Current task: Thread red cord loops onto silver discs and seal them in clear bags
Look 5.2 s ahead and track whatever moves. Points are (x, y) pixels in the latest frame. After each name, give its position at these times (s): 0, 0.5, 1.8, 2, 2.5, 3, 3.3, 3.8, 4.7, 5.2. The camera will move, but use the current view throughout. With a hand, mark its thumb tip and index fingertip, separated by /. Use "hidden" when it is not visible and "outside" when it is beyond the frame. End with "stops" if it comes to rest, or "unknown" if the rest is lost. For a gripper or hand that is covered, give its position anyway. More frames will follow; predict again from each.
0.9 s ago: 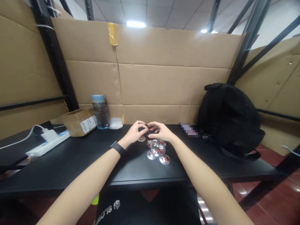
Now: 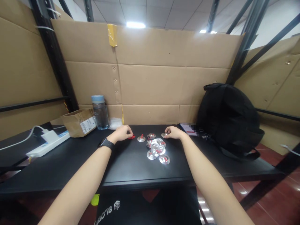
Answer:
silver disc: (141, 139) (142, 139) (145, 136) (147, 131) (148, 131) (149, 130) (150, 130) (153, 129) (164, 134) (164, 134)
red cord loop: (142, 136) (143, 137) (147, 135) (149, 131) (148, 131) (149, 131) (149, 132) (142, 130) (133, 135) (133, 136)
left hand: (133, 135)/(133, 135) (143, 138)/(142, 138) (143, 141)/(142, 138) (146, 134)/(146, 131) (146, 131)/(146, 131) (147, 131)/(147, 131) (146, 133)/(146, 133) (140, 130)/(140, 131) (131, 134)/(131, 135) (133, 133)/(133, 134)
right hand: (165, 138)/(166, 134) (165, 139)/(163, 134) (148, 133)/(147, 134) (149, 130)/(150, 130) (149, 130)/(150, 130) (146, 138)/(147, 128) (147, 139)/(147, 129) (151, 135)/(152, 127) (163, 139)/(165, 135) (163, 138)/(162, 133)

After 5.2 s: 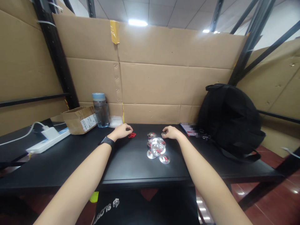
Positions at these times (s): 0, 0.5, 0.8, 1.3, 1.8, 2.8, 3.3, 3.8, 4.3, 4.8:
silver disc: (151, 135) (151, 134) (151, 135) (150, 129) (147, 127) (149, 127) (161, 130) (164, 134) hidden hidden
red cord loop: hidden hidden hidden (152, 128) (147, 127) (147, 125) (134, 132) (133, 135) (133, 135) hidden
left hand: (133, 132)/(133, 133) (136, 133)/(136, 135) (136, 131)/(136, 133) (139, 130)/(140, 130) (145, 129)/(146, 127) (146, 129)/(147, 129) (133, 132)/(132, 133) (132, 134)/(131, 135) (131, 132)/(133, 134) (145, 131)/(147, 131)
right hand: (163, 138)/(162, 133) (153, 135)/(150, 135) (155, 134)/(152, 134) (153, 130)/(150, 128) (149, 132)/(147, 126) (148, 134)/(146, 124) (161, 133)/(159, 129) (165, 138)/(164, 134) (150, 137)/(149, 136) (148, 131)/(147, 131)

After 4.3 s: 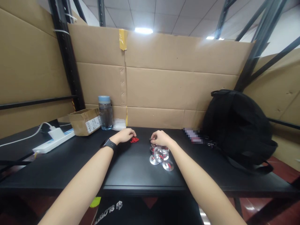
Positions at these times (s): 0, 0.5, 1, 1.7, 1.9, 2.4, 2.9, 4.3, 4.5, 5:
silver disc: (153, 140) (150, 135) (150, 135) (168, 138) (167, 139) hidden hidden hidden hidden hidden
silver disc: hidden hidden hidden (162, 146) (162, 146) (162, 146) (155, 138) (166, 133) (166, 135) (168, 138)
red cord loop: hidden (151, 138) (150, 139) (136, 137) (136, 138) hidden hidden hidden hidden hidden
red cord loop: hidden hidden hidden hidden hidden hidden (157, 140) (138, 132) (134, 136) (137, 138)
left hand: (134, 136)/(136, 137) (149, 135)/(150, 135) (148, 138)/(149, 139) (134, 136)/(134, 138) (134, 137)/(135, 137) (140, 137)/(143, 137) (144, 137)/(146, 137) (137, 131)/(136, 133) (137, 134)/(134, 136) (136, 141)/(137, 136)
right hand: (153, 141)/(152, 140) (151, 135)/(150, 135) (151, 137)/(149, 137) (169, 134)/(168, 134) (168, 135)/(167, 136) (164, 151)/(160, 146) (159, 141)/(158, 142) (163, 138)/(162, 131) (166, 140)/(165, 134) (166, 142)/(165, 138)

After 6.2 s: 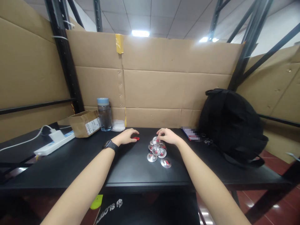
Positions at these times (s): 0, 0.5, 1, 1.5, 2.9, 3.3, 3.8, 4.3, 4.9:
silver disc: (157, 141) (153, 138) (155, 136) (153, 130) hidden hidden hidden hidden hidden
silver disc: (153, 143) (153, 143) (153, 143) (153, 143) (153, 143) (153, 142) (151, 131) (151, 132) (156, 132)
red cord loop: (158, 141) (154, 138) (155, 137) (152, 132) (137, 139) hidden hidden hidden hidden
red cord loop: hidden hidden hidden hidden hidden hidden (152, 132) (151, 132) (142, 132)
left hand: (137, 140)/(139, 134) (151, 137)/(151, 136) (153, 137)/(152, 137) (149, 131)/(149, 131) (137, 136)/(137, 135) (138, 134)/(138, 133) (149, 134)/(151, 132) (148, 133)/(148, 133) (140, 133)/(140, 133)
right hand: (158, 138)/(159, 140) (155, 134)/(151, 137) (152, 132)/(153, 137) (152, 137)/(155, 131) (154, 143)/(153, 141) (154, 137)/(153, 139) (153, 129)/(153, 130) (150, 140)/(150, 127) (156, 138)/(154, 130)

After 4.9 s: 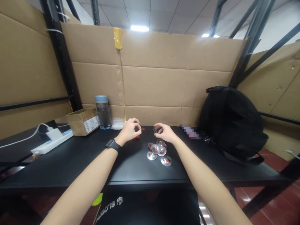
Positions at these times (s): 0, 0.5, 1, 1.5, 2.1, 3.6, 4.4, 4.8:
silver disc: (156, 130) (165, 134) (166, 135) hidden hidden hidden hidden hidden
silver disc: (161, 144) (161, 144) (161, 144) (158, 140) (153, 134) (165, 135) hidden hidden
silver disc: hidden (161, 145) (161, 145) (161, 145) (161, 145) (161, 145) (157, 135) (150, 129)
red cord loop: (142, 129) (135, 135) (136, 136) hidden hidden hidden hidden hidden
red cord loop: hidden hidden hidden (160, 140) (151, 132) (135, 135) hidden hidden
red cord loop: hidden hidden hidden hidden hidden hidden (159, 135) (151, 130)
left hand: (140, 131)/(140, 131) (133, 135)/(133, 135) (133, 135)/(134, 134) (137, 133)/(139, 133) (152, 133)/(151, 132) (136, 135)/(135, 134) (142, 134)/(144, 134) (149, 131)/(150, 130)
right hand: (156, 136)/(154, 128) (166, 139)/(163, 133) (165, 140)/(163, 136) (159, 138)/(160, 139) (152, 129)/(155, 131) (165, 139)/(165, 135) (158, 135)/(158, 135) (151, 130)/(152, 130)

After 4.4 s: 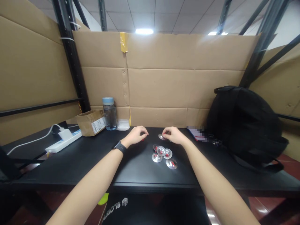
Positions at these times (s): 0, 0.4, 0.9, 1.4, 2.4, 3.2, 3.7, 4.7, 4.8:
silver disc: (162, 136) (155, 130) (161, 128) (171, 137) hidden hidden hidden hidden hidden
silver disc: (161, 151) (161, 151) (161, 151) (161, 151) (160, 139) (160, 130) (171, 137) (170, 137) hidden
red cord loop: (164, 136) (155, 131) (147, 129) (140, 137) hidden hidden hidden hidden hidden
red cord loop: hidden hidden hidden (161, 151) (161, 140) (152, 131) (140, 137) stops
left hand: (147, 135)/(148, 135) (154, 132)/(155, 132) (145, 131)/(145, 132) (140, 135)/(139, 136) (146, 132)/(147, 133) (149, 129)/(149, 130) (140, 136)/(138, 136) (140, 138)/(140, 137) (140, 138)/(141, 137)
right hand: (163, 136)/(163, 137) (156, 131)/(157, 132) (159, 130)/(162, 127) (171, 140)/(171, 135) (160, 139)/(162, 141) (156, 134)/(161, 131) (170, 140)/(171, 134) (167, 139)/(167, 135) (163, 140)/(162, 136)

